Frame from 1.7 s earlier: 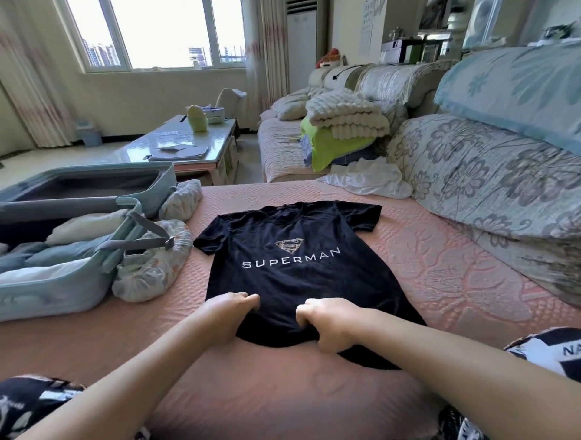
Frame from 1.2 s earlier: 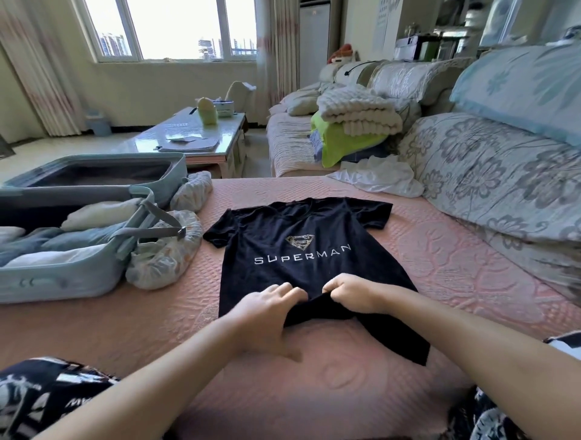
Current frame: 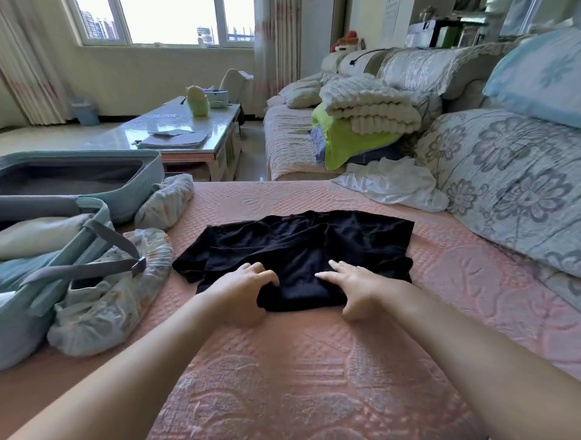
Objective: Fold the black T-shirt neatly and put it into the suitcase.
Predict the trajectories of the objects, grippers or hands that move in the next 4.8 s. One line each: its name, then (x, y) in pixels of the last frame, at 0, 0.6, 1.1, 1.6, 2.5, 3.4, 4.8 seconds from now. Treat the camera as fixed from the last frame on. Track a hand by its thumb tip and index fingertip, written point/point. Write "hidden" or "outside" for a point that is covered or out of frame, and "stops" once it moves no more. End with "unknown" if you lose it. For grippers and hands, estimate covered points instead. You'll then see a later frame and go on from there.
black Superman T-shirt: (300, 259) (286, 288) (284, 292) (282, 295) (300, 292) (305, 284) (288, 285)
left hand: (261, 309)/(277, 284) (245, 302)/(257, 302) (206, 259)/(217, 253) (230, 244)/(236, 235) (293, 244)/(291, 236) (279, 222)/(276, 222) (394, 335)/(391, 291)
right hand: (353, 311)/(319, 275) (319, 277)/(310, 275) (267, 248)/(264, 247) (281, 248)/(271, 232) (342, 258)/(346, 261) (366, 210)/(367, 210) (413, 257)/(420, 260)

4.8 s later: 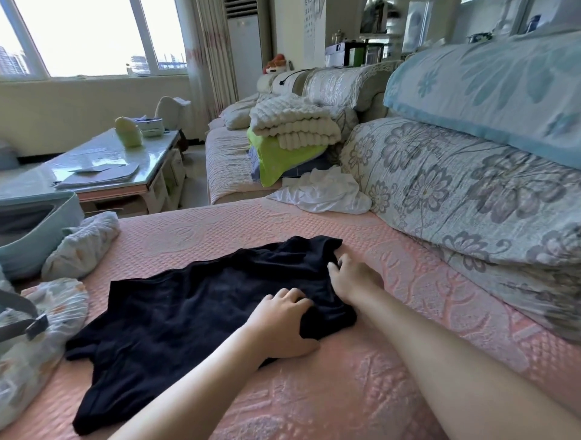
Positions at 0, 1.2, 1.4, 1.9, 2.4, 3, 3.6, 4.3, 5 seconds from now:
black Superman T-shirt: (213, 313) (268, 314) (275, 317) (268, 319) (267, 328) (283, 321) (279, 331) (276, 323) (319, 317)
left hand: (318, 342)/(315, 298) (331, 315)/(339, 304) (260, 331)/(260, 316) (314, 353)/(315, 327) (374, 357)/(390, 327) (207, 369)/(207, 354) (136, 420)/(122, 429) (153, 379)/(151, 375) (302, 343)/(301, 327)
right hand: (333, 261)/(342, 263) (371, 273)/(350, 266) (320, 295)/(307, 289) (401, 326)/(404, 301) (432, 313)/(428, 328) (279, 387)/(265, 364) (203, 391)/(197, 369) (158, 331)/(136, 332) (335, 285)/(296, 269)

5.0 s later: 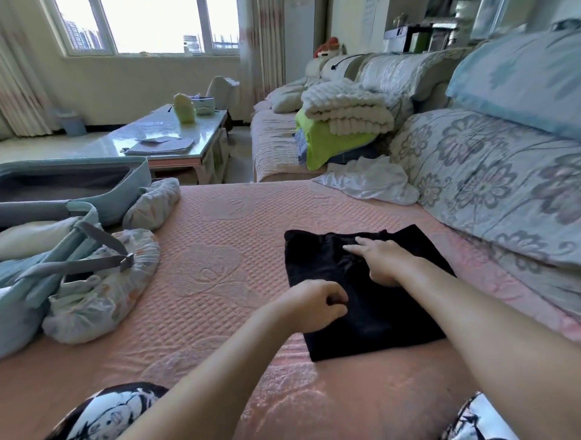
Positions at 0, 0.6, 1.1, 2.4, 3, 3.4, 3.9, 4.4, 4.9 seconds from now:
black Superman T-shirt: (363, 290) (360, 288) (360, 294) (283, 279) (276, 275) (270, 275) (251, 272) (216, 281) (214, 270)
left hand: (349, 307)/(348, 295) (320, 344)/(325, 337) (304, 295)/(291, 275) (260, 288)/(252, 255) (264, 326)/(273, 301) (347, 318)/(352, 284) (288, 260)/(293, 249) (175, 292)/(165, 282) (218, 330)/(226, 293)
right hand: (379, 266)/(342, 246) (357, 267)/(367, 262) (292, 249)/(282, 253) (280, 244)/(286, 241) (300, 264)/(287, 244) (353, 280)/(337, 255) (330, 234)/(315, 231) (214, 241)/(188, 215) (230, 322)/(226, 280)

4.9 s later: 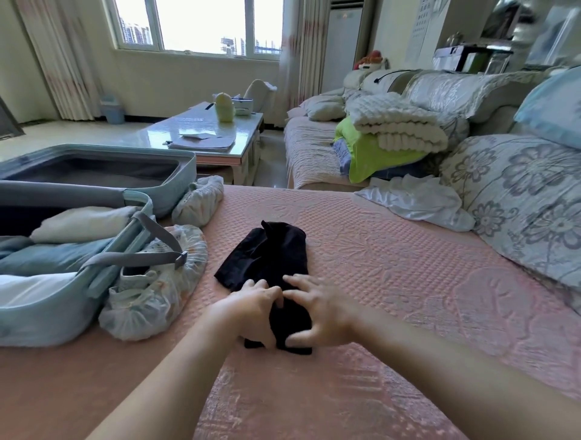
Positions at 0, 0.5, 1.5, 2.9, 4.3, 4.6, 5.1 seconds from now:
black Superman T-shirt: (271, 279) (294, 285) (332, 284) (345, 290) (330, 307) (334, 303) (332, 303)
left hand: (273, 346)/(280, 306) (294, 365)/(308, 313) (321, 333)/(332, 325) (305, 345)/(314, 315) (268, 251)/(281, 240) (311, 323)/(295, 304) (266, 361)/(263, 346)
right hand: (288, 340)/(280, 291) (342, 329)/(331, 311) (377, 294)/(367, 251) (332, 342)/(324, 311) (313, 253)/(313, 240) (320, 286)/(318, 284) (340, 321)/(358, 326)

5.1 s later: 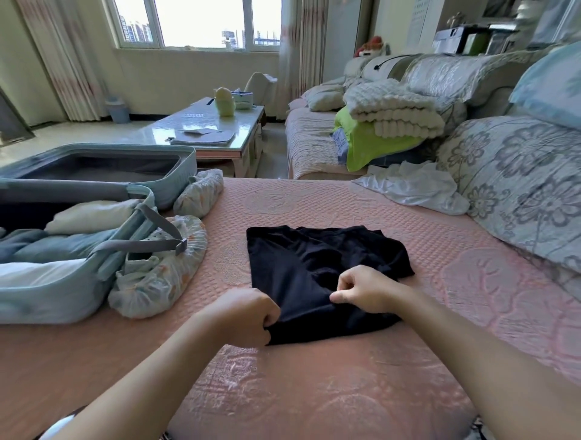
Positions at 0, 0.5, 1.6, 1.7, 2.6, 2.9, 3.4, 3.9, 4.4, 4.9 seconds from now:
black Superman T-shirt: (320, 281) (326, 282) (301, 282) (296, 283) (285, 280) (292, 285) (292, 289) (296, 286) (293, 287) (289, 281)
left hand: (258, 334)/(256, 321) (310, 313)/(314, 280) (282, 288)/(281, 285) (269, 310)/(262, 315) (260, 320)/(267, 321) (238, 254)/(234, 257) (229, 233)/(225, 237) (264, 226)/(272, 215) (293, 282)/(285, 254) (293, 328)/(285, 314)
right hand: (328, 298)/(345, 302) (353, 285)/(343, 288) (290, 218)/(289, 218) (280, 236)/(276, 233) (284, 288)/(283, 262) (280, 255)/(281, 242) (267, 260)/(271, 231) (298, 247)/(294, 220) (287, 267)/(285, 240) (296, 290)/(288, 264)

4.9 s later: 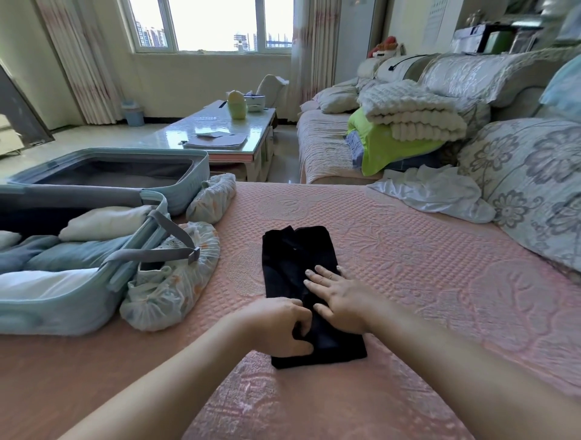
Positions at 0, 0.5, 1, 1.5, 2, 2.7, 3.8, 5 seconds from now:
black Superman T-shirt: (306, 295) (305, 291) (307, 281) (304, 276) (305, 276) (317, 276) (297, 296) (223, 295)
left hand: (311, 347)/(302, 331) (286, 341)/(300, 324) (271, 270)/(272, 253) (314, 321)/(305, 266) (298, 318)/(301, 279) (289, 259)/(292, 245) (265, 274)/(264, 257) (225, 271)/(229, 252)
right hand: (313, 304)/(304, 275) (349, 340)/(314, 308) (334, 269)/(330, 258) (316, 297)/(309, 269) (331, 317)/(313, 273) (338, 262)/(345, 254) (298, 301)/(308, 280) (231, 276)/(237, 250)

